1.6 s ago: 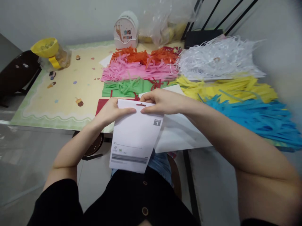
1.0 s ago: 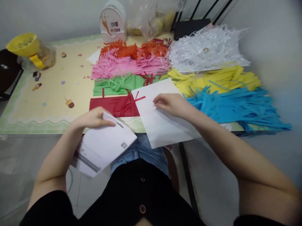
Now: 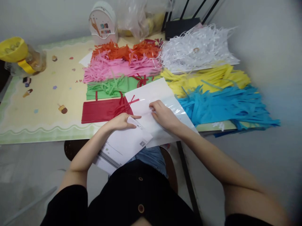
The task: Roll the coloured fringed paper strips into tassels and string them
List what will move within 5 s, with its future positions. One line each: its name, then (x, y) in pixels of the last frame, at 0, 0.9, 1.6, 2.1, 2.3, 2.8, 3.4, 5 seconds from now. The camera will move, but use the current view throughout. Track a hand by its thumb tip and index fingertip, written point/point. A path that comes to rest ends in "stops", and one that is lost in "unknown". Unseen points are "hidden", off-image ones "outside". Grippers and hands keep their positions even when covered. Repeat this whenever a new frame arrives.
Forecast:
white printed packaging card: (124, 144) (124, 146) (125, 145) (117, 128) (114, 129) (118, 141) (137, 135) (31, 117)
large white plastic bag: (162, 112) (160, 113) (158, 115) (166, 127) (166, 127) (162, 117) (191, 86) hidden
left hand: (137, 128)/(140, 118) (136, 128)/(140, 118) (133, 124)/(135, 120) (107, 97)/(105, 99) (106, 100)/(104, 100) (104, 109)/(103, 107) (118, 111)/(119, 112) unknown
right hand: (155, 113)/(148, 109) (155, 114)/(147, 108) (161, 102)/(165, 92) (116, 104)/(119, 85) (116, 101)/(119, 82) (169, 105)/(179, 102) (217, 108)/(218, 109) (200, 68)/(199, 70)

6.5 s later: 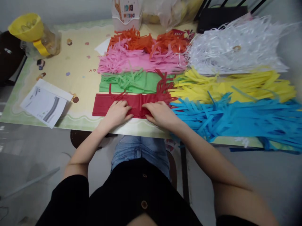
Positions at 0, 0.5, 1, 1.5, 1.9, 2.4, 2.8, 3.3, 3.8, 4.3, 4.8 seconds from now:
red fringed paper strip: (137, 105) (136, 105) (142, 107) (140, 95) (141, 95) (141, 96) (140, 94) stops
left hand: (132, 115)/(129, 109) (120, 110)/(122, 108) (133, 115)/(133, 110) (130, 97)/(128, 98) (130, 95)/(131, 93) (131, 100)/(132, 99) (129, 96)/(126, 99) (128, 92)/(128, 91) (136, 97)/(135, 97) (134, 92)/(132, 95) (135, 95)/(133, 95)
right hand: (146, 113)/(143, 109) (147, 112)/(145, 111) (149, 110)/(147, 110) (149, 96)/(151, 97) (148, 96)/(150, 94) (149, 101)/(147, 103) (150, 95)/(151, 98) (151, 94)/(150, 92) (147, 97)/(147, 97) (148, 92)/(148, 92) (144, 94)/(144, 90)

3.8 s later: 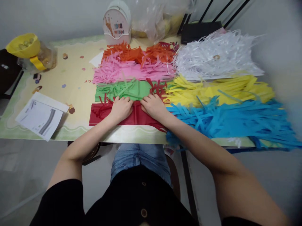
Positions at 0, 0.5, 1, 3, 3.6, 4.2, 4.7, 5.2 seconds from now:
red fringed paper strip: (137, 102) (136, 102) (135, 102) (148, 89) (143, 114) (141, 114) (142, 105) (140, 110)
left hand: (131, 105)/(130, 105) (129, 101)/(127, 103) (130, 103)/(129, 103) (135, 98)/(132, 101) (136, 117)/(133, 119) (134, 115)/(132, 120) (134, 109)/(138, 107) (132, 112)/(133, 114)
right hand: (141, 104)/(141, 104) (142, 100)/(143, 99) (139, 102)/(138, 98) (130, 131)/(126, 126) (149, 116)/(150, 115) (145, 116)/(146, 118) (150, 109)/(144, 105) (155, 112)/(147, 114)

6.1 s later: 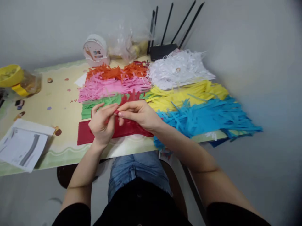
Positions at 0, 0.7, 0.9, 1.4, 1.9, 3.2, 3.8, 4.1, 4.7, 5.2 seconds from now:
red fringed paper strip: (126, 113) (119, 106) (123, 108) (124, 111) (119, 113) (115, 120) (115, 124) (114, 125) (110, 126) (40, 109)
small gold twist tie: hidden hidden (174, 89) (125, 101) (122, 104) (116, 108) (116, 111) (114, 113) (110, 115) hidden
left hand: (114, 111)/(118, 108) (98, 90)/(100, 94) (111, 94)/(110, 97) (124, 102)/(122, 103) (122, 103)/(121, 105) (116, 108)/(115, 109) (115, 113)/(114, 115) (114, 114)/(115, 116) (110, 118)/(113, 120) (39, 104)/(34, 106)
right hand: (117, 114)/(117, 115) (174, 85)/(177, 89) (175, 91)/(176, 93) (125, 103)/(127, 101) (122, 104)/(122, 104) (114, 108)/(118, 106) (114, 113)/(113, 109) (114, 115)/(112, 115) (109, 115)/(112, 114) (120, 125)/(119, 124)

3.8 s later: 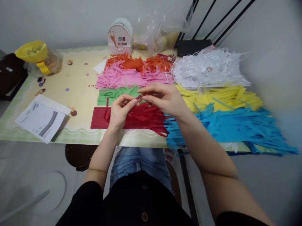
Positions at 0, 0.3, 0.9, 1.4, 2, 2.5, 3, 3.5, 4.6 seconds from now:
red fringed paper strip: (141, 110) (140, 111) (135, 111) (59, 87) (65, 99) stops
red fringed paper strip: (134, 121) (134, 121) (134, 121) (134, 121) (137, 119) (139, 120) (135, 118) (140, 119) (137, 107)
small gold twist tie: (140, 98) (138, 100) (133, 101) hidden hidden hidden hidden hidden hidden
left hand: (139, 100)/(135, 102) (139, 101)/(137, 104) (134, 104)/(133, 107) (60, 82)/(55, 83) (133, 128)/(136, 121) (128, 121)/(135, 114) (118, 121)/(117, 114) (134, 123)/(134, 122) (128, 107)/(127, 107)
right hand: (139, 100)/(137, 96) (138, 102)/(135, 102) (133, 101)/(135, 101) (137, 115)/(135, 114) (138, 131)/(136, 118) (143, 129)/(139, 122) (146, 125)/(144, 126) (145, 119)/(144, 119) (144, 107)/(147, 109)

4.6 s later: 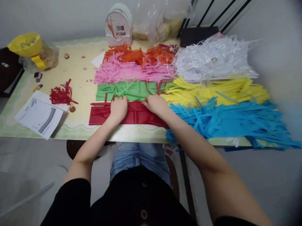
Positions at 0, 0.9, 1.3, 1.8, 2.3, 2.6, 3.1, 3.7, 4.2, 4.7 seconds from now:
red fringed paper strip: (136, 102) (136, 103) (136, 102) (137, 102) (136, 102) (136, 102) (136, 101) (133, 99) (137, 86) outside
left hand: (126, 103)/(126, 102) (128, 104)/(127, 107) (128, 103)/(126, 103) (128, 105)/(130, 105) (131, 104)/(130, 106) (130, 101)/(128, 103) (130, 103)/(131, 103) (130, 101)/(130, 100) (127, 79)/(127, 83) (130, 40)/(131, 49)
right hand: (143, 102)/(147, 104) (143, 103)/(145, 105) (143, 103)/(147, 103) (142, 104)/(142, 103) (140, 102)/(141, 103) (141, 100)/(142, 100) (141, 102)/(140, 101) (138, 99)/(136, 98) (113, 124)/(111, 118) (119, 129)/(118, 121)

